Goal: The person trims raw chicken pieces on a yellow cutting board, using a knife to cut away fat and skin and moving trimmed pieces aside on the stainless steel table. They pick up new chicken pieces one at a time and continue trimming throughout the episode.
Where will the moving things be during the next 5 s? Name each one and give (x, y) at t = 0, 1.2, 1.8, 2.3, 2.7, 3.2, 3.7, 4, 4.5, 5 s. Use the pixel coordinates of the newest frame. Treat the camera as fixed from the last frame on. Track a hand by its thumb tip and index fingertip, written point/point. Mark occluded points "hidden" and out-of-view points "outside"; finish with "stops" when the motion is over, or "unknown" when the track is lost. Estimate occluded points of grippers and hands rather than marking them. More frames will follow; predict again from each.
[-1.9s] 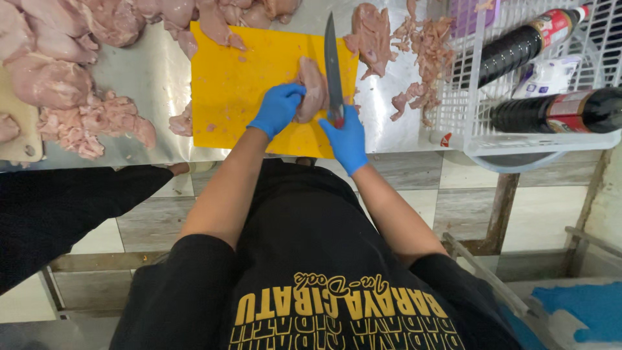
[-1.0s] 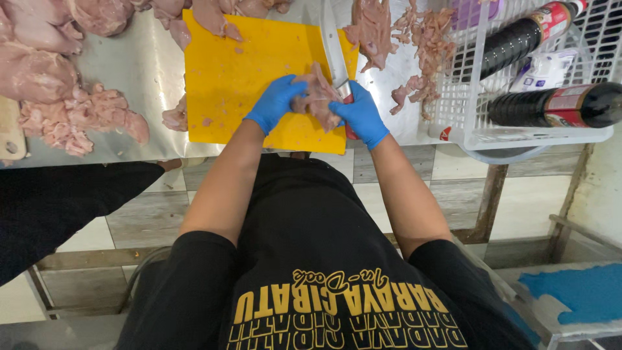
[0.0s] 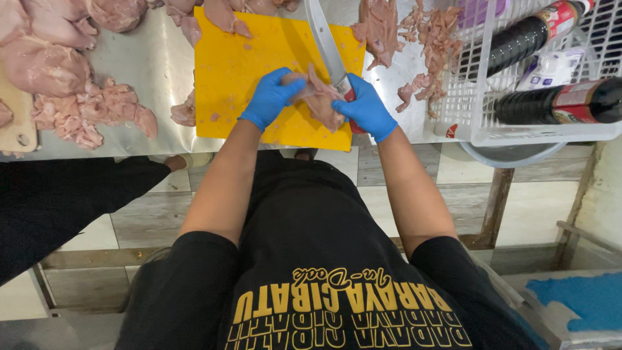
large knife with red and black handle: (330, 55) (283, 84) (317, 120) (351, 125) (360, 113) (370, 113) (342, 108) (311, 109) (301, 102) (294, 102)
raw chicken breast piece: (320, 97) (305, 83) (313, 96) (312, 98) (328, 103) (303, 117) (299, 79) (305, 75) (309, 83) (311, 83)
left hand: (305, 79)/(301, 83) (288, 86)/(286, 94) (275, 135)/(269, 137) (293, 100)/(293, 78) (332, 98)/(326, 102) (314, 116)/(308, 106) (267, 60)/(256, 71) (285, 75)/(277, 82) (286, 90)/(280, 95) (289, 89)/(283, 93)
right hand: (335, 105)/(337, 78) (309, 118)/(310, 109) (343, 153)/(344, 146) (365, 160)/(369, 151) (368, 151)/(371, 144) (375, 152)/(379, 149) (351, 146)/(351, 139) (323, 146)/(329, 148) (306, 138)/(313, 136) (298, 137)/(308, 134)

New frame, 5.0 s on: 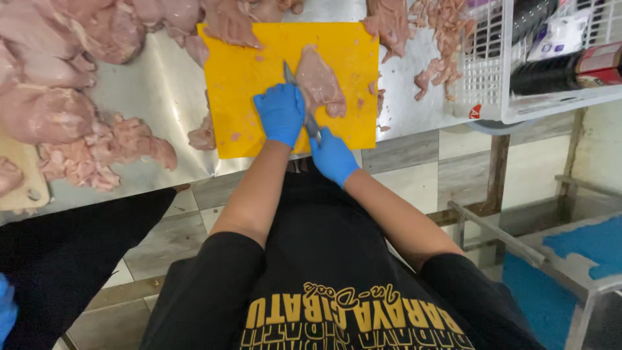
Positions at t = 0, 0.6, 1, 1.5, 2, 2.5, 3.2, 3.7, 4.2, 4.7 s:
large knife with red and black handle: (302, 105) (337, 132) (301, 110) (329, 110) (329, 110) (324, 117) (317, 121) (343, 155) (308, 108) (328, 101)
left hand: (296, 93)/(290, 98) (283, 95)/(277, 93) (279, 87)/(283, 94) (296, 79)/(289, 85) (305, 93)/(298, 93) (304, 96)/(297, 94) (302, 95)/(295, 93) (311, 105)/(298, 94) (273, 89)/(271, 90) (243, 17)/outside
right hand: (313, 140)/(321, 135) (357, 169)/(362, 160) (317, 147)/(325, 138) (338, 143)/(346, 146) (343, 141)/(350, 139) (334, 150)/(343, 150) (328, 148)/(337, 139) (366, 179)/(376, 177) (317, 141)/(323, 135) (331, 143)/(333, 144)

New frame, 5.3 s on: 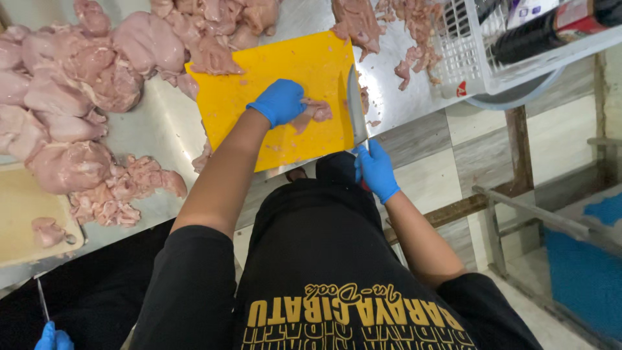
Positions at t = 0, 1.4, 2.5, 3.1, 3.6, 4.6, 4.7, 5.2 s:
large knife with red and black handle: (357, 111) (319, 127) (325, 166) (331, 112) (303, 126) (323, 118) (315, 105) (316, 122)
raw chicken breast piece: (311, 113) (323, 96) (316, 95) (307, 99) (312, 100) (322, 95) stops
left hand: (309, 103)/(300, 99) (297, 104)/(291, 107) (305, 111)/(287, 104) (279, 119)/(270, 109) (283, 128)/(280, 122) (305, 103)/(299, 105) stops
right hand: (360, 148)/(357, 152) (326, 162)/(333, 166) (343, 188)/(350, 186) (330, 161)/(332, 147) (323, 164)/(327, 159) (338, 149)/(345, 150) (327, 138)/(337, 139) (327, 150)/(337, 151)

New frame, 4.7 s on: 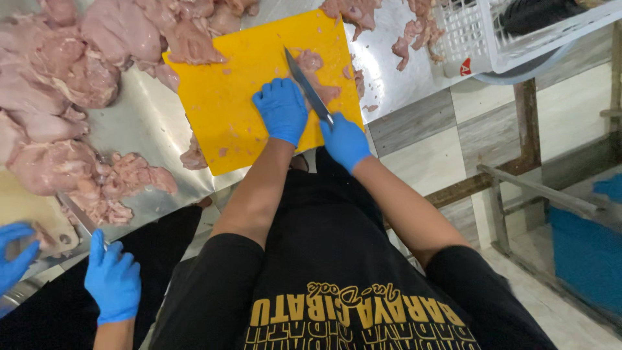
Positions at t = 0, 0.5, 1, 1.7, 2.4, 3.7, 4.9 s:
large knife with red and black handle: (308, 89) (311, 107) (329, 144) (317, 87) (311, 134) (325, 113) (349, 137)
raw chicken breast piece: (316, 78) (312, 80) (311, 87) (302, 90) (309, 95) stops
left hand: (297, 91)/(290, 92) (297, 90)/(289, 90) (293, 83)/(287, 86) (275, 92)/(273, 95) (290, 70)/(297, 49) (260, 94)/(259, 94) (279, 78)/(272, 77)
right hand: (322, 124)/(333, 125) (323, 136)/(333, 137) (343, 169)/(356, 166) (323, 146)/(327, 134) (332, 163)/(336, 150) (345, 146)/(351, 140) (372, 166)/(381, 163)

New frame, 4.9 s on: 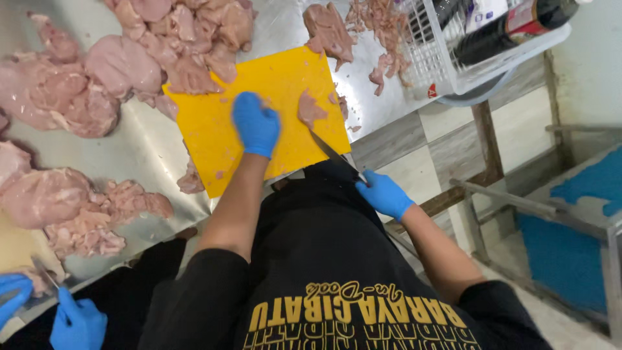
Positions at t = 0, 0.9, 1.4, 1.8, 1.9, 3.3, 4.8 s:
large knife with red and black handle: (335, 157) (393, 125) (394, 102) (354, 118) (338, 129) (305, 172) (382, 127)
ragged raw chicken piece: (328, 32) (328, 46) (297, 33) (284, 122) (278, 125) (285, 122) (300, 110)
left hand: (269, 106)/(262, 104) (330, 34)/(315, 36) (293, 43)/(282, 41) (264, 116)/(259, 125) (241, 121)/(237, 132) (256, 121)/(250, 126) (307, 114)/(298, 96)
right hand: (359, 182)/(366, 179) (404, 155)/(411, 159) (402, 136)/(405, 142) (367, 153)/(371, 154) (351, 161)/(354, 161) (327, 191)/(334, 186) (387, 158)/(387, 165)

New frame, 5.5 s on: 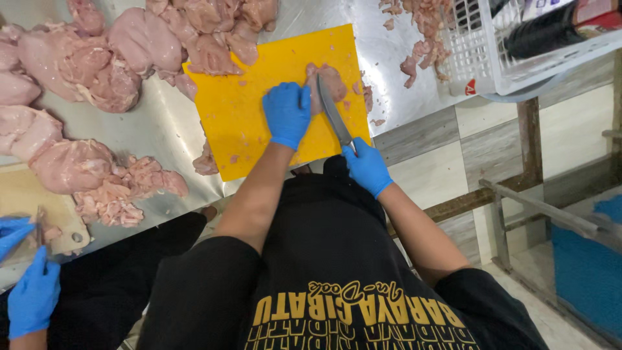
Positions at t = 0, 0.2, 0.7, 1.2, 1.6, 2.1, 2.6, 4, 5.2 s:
large knife with red and black handle: (333, 115) (331, 105) (333, 117) (322, 125) (318, 120) (315, 133) (360, 123) (285, 81) (346, 147)
ragged raw chicken piece: (327, 86) (327, 85) (328, 87) (323, 90) (323, 93) (322, 92) (317, 92) (311, 84) (309, 91)
left hand: (306, 89)/(296, 98) (307, 89)/(300, 96) (306, 93)/(300, 97) (303, 92)/(293, 99) (294, 102)/(289, 111) (289, 94)/(283, 95) (244, 68)/(235, 67) (298, 101)/(295, 108) (301, 105)/(281, 101)
right hand: (344, 149)/(349, 153) (340, 138)/(348, 135) (344, 144)/(354, 142) (331, 142)/(343, 141) (331, 148)/(342, 148) (321, 156)/(334, 147) (375, 154)/(381, 154) (314, 108)/(324, 104) (373, 160)/(382, 155)

